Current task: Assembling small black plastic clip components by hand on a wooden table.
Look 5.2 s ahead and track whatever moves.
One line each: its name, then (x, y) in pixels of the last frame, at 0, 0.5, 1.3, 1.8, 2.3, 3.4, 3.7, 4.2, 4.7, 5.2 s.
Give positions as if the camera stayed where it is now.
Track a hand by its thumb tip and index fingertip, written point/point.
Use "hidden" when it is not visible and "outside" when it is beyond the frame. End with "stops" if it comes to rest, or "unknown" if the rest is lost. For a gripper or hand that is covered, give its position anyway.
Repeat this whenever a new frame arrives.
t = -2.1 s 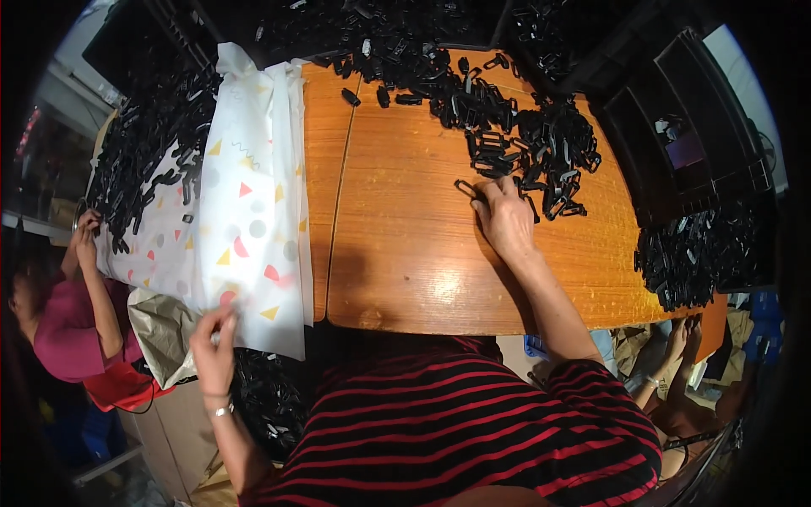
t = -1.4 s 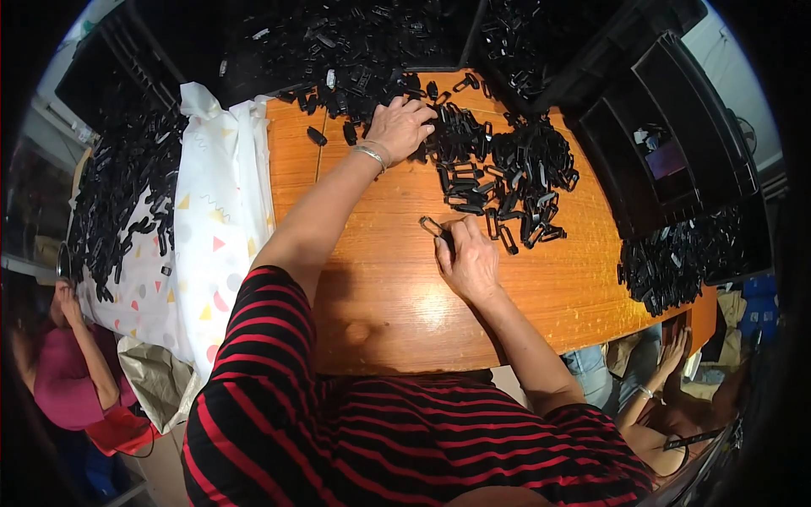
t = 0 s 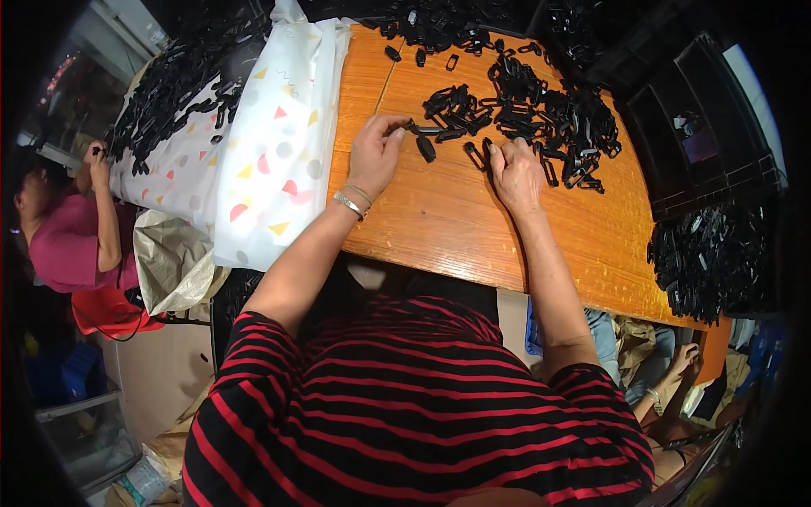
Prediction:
black plastic clip loop: (475, 156) (475, 156) (503, 152) (499, 149) (504, 151) (434, 190) (426, 186) hidden hidden hidden
black plastic clip body: (426, 148) (429, 151) (435, 156) (432, 157) (437, 152) (434, 188) (425, 185) (414, 165) (401, 146) (393, 154)
black plastic clip body: hidden (394, 127) (394, 127) (394, 127) (394, 127) (394, 127) (394, 127) (402, 125) (427, 134) (428, 141)
black plastic clip loop: (428, 131) (428, 131) (428, 131) (428, 131) (428, 131) (428, 131) (428, 131) (437, 137) (446, 146) (438, 150)
left hand: (404, 132)/(406, 121) (430, 151)/(428, 145) (432, 161)/(430, 144) (431, 164)/(430, 153) (433, 153)/(438, 145) (431, 172)/(436, 180) (419, 158)/(427, 174) (398, 133)/(392, 122) (426, 142)/(430, 130) (421, 149)/(423, 131)
right hand: (493, 145)/(502, 155) (499, 154)/(507, 171) (502, 158)/(518, 158) (504, 159)/(516, 150) (508, 162)/(513, 147) (418, 198)/(434, 172) (413, 190)/(425, 167) (424, 135)/(429, 128) (444, 151)/(453, 140) (432, 158)/(439, 143)

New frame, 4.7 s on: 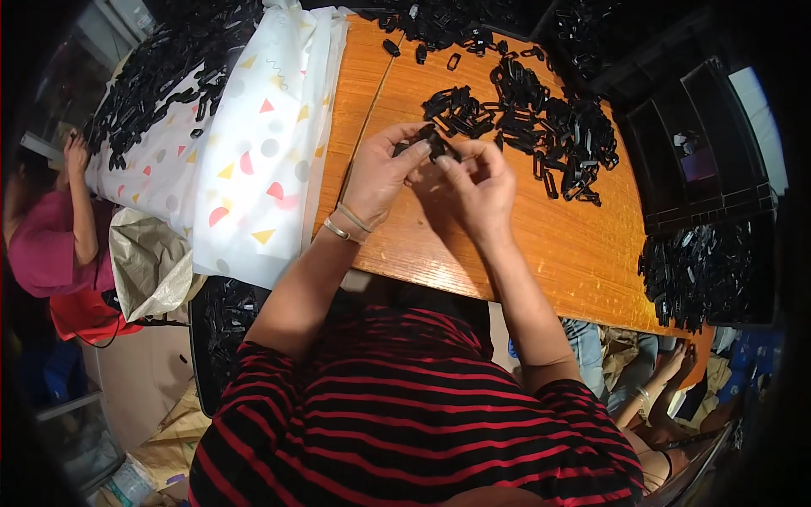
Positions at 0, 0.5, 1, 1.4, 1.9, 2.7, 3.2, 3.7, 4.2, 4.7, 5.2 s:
black plastic clip body: (400, 150) (393, 158) (328, 210) (280, 255) hidden hidden hidden hidden hidden hidden hidden
black plastic clip body: (430, 138) (432, 147) (414, 192) (282, 247) hidden hidden hidden hidden hidden hidden hidden
black plastic clip loop: (450, 152) (442, 157) (419, 197) hidden hidden hidden hidden hidden hidden hidden hidden
black plastic clip loop: hidden hidden hidden hidden (436, 142) (457, 201) (474, 191) (489, 160) (472, 171) (429, 190) hidden
black plastic clip body: hidden hidden hidden hidden hidden hidden (466, 141) (478, 148) (466, 161) (427, 187) (412, 144)
black plastic clip loop: hidden hidden hidden hidden hidden hidden hidden (414, 129) (414, 129) (414, 129) (422, 157)
left hand: (428, 146)/(431, 133) (423, 154)/(425, 135) (406, 174)/(418, 180) (273, 228)/(290, 247) (255, 245)/(255, 236) (466, 127)/(456, 122) (460, 151)/(452, 135) (472, 152)/(474, 138) (464, 160)/(470, 152) (421, 158)/(430, 175) (416, 104)/(408, 95)
right hand: (446, 157)/(456, 146) (433, 164)/(442, 148) (397, 201)/(420, 169) (393, 200)/(396, 181) (448, 147)/(452, 139) (464, 203)/(469, 194) (475, 198)/(484, 189) (484, 163)/(492, 151) (462, 175)/(473, 157) (412, 191)/(435, 176) (407, 144)/(423, 132)

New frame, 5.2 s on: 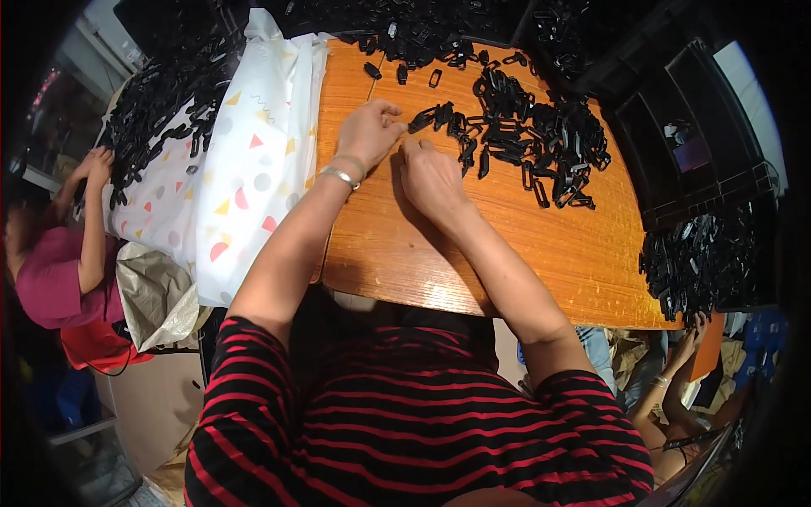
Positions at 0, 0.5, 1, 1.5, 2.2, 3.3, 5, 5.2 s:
black plastic clip body: (399, 166) (386, 132) (379, 162) (373, 178) (384, 209) hidden hidden hidden
black plastic clip body: (421, 120) (409, 136) (420, 155) (415, 161) (410, 201) hidden hidden hidden
black plastic clip loop: (408, 179) (418, 204) (436, 169) (426, 171) (416, 207) hidden hidden hidden
black plastic clip loop: hidden hidden hidden hidden hidden (434, 168) (469, 173) (456, 172)
left hand: (401, 124)/(393, 115) (405, 142)/(399, 130) (414, 165)/(415, 150) (410, 169)/(411, 153) (412, 199)/(418, 198) (444, 114)/(431, 111) (439, 146)/(448, 137) (436, 161)/(452, 151)
right hand: (395, 165)/(410, 152) (424, 214)/(429, 202) (428, 177)/(436, 164) (422, 180)/(431, 164) (410, 210)/(425, 183) (436, 174)/(438, 163) (463, 185)/(467, 168) (447, 173)/(451, 158)

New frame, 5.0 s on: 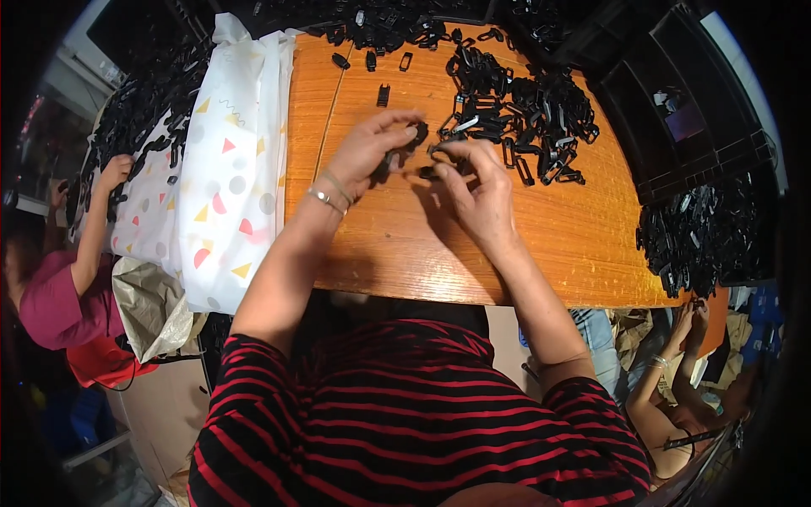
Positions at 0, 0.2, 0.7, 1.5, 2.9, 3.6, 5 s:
black plastic clip body: (417, 133) (415, 150) (404, 152) (393, 165) hidden hidden hidden
black plastic clip loop: (444, 157) (429, 157) (417, 160) (404, 174) hidden hidden hidden
black plastic clip body: (383, 95) (383, 95) (383, 95) (383, 95) (383, 95) (384, 133) (359, 199)
black plastic clip loop: hidden hidden hidden hidden (394, 151) (423, 154) (369, 207)
left hand: (411, 132)/(421, 121) (406, 148)/(424, 136) (405, 164)/(405, 147) (387, 175)/(387, 156) (335, 149)/(334, 136) (389, 146)/(384, 133) (359, 200)/(368, 191)
right hand: (438, 170)/(441, 152) (419, 159)/(422, 143) (414, 168)/(414, 155) (402, 183)/(403, 160) (407, 160)/(402, 143) (426, 173)/(430, 157) (368, 216)/(378, 182)

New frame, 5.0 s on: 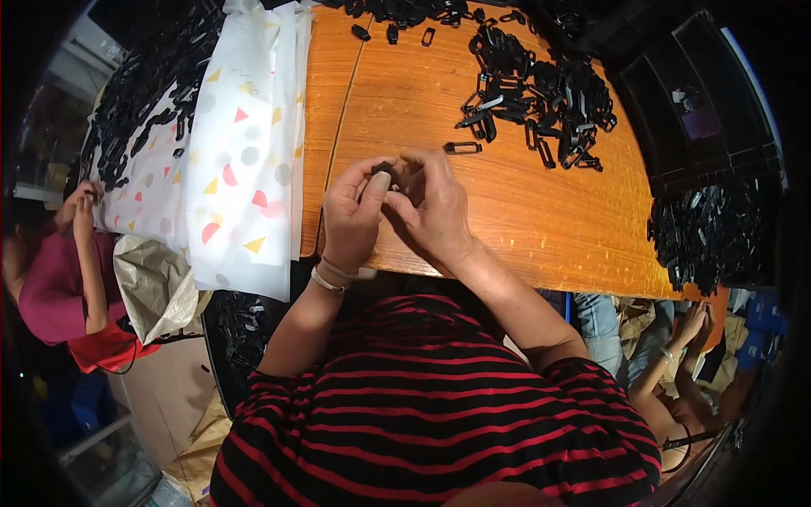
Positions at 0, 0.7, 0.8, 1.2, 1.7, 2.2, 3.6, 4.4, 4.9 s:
large black plastic crate: (399, 4) (399, 4) (399, 4) (399, 4) (399, 4) (399, 4) (399, 4) outside outside
heap of black plastic clip bodies: (405, 10) (405, 10) (405, 10) (405, 10) (405, 10) outside (406, 77) stops
black plastic clip body: (384, 172) (431, 131) hidden hidden hidden hidden hidden hidden hidden
black plastic clip loop: (393, 181) (435, 138) hidden hidden hidden hidden hidden hidden hidden
left hand: (384, 174)/(392, 165) (429, 97)/(439, 121) (409, 63)/(415, 83) outside outside outside outside (244, 3)/(235, 2) (244, 1)/(229, 9)
right hand: (390, 190)/(404, 156) (429, 149)/(436, 117) (442, 124)/(447, 97) (465, 11)/(476, 8) outside outside outside outside outside

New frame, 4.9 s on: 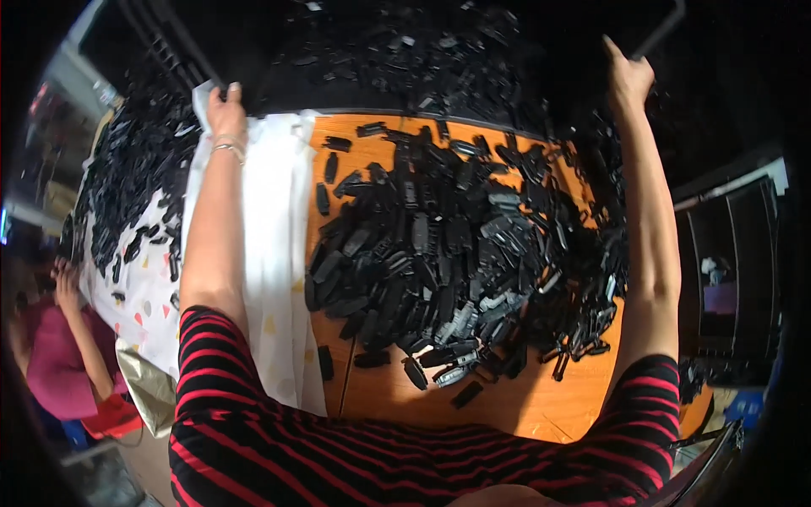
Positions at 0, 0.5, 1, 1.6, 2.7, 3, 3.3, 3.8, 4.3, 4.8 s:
large black plastic crate: (412, 53) (419, 40) (397, 33) (402, 28) (388, 40) (388, 40) (388, 40) (388, 40) hidden hidden
left hand: (237, 80)/(221, 84) (221, 85)/(209, 88) (220, 89)/(206, 91) (223, 89)/(208, 93) (229, 93)/(215, 92) (285, 113)/(278, 85) (379, 267)/(396, 234) (409, 368)/(425, 358) (438, 386)/(437, 376) (440, 384)/(436, 378)
right hand: (603, 36)/(608, 44) (599, 40)/(604, 37) (594, 47)/(592, 43) (570, 93)/(572, 90) (564, 140)/(574, 115) (544, 171)/(553, 150) (536, 188)/(541, 164) (519, 266)/(525, 241) (512, 358)/(512, 353) (514, 365)/(504, 351)

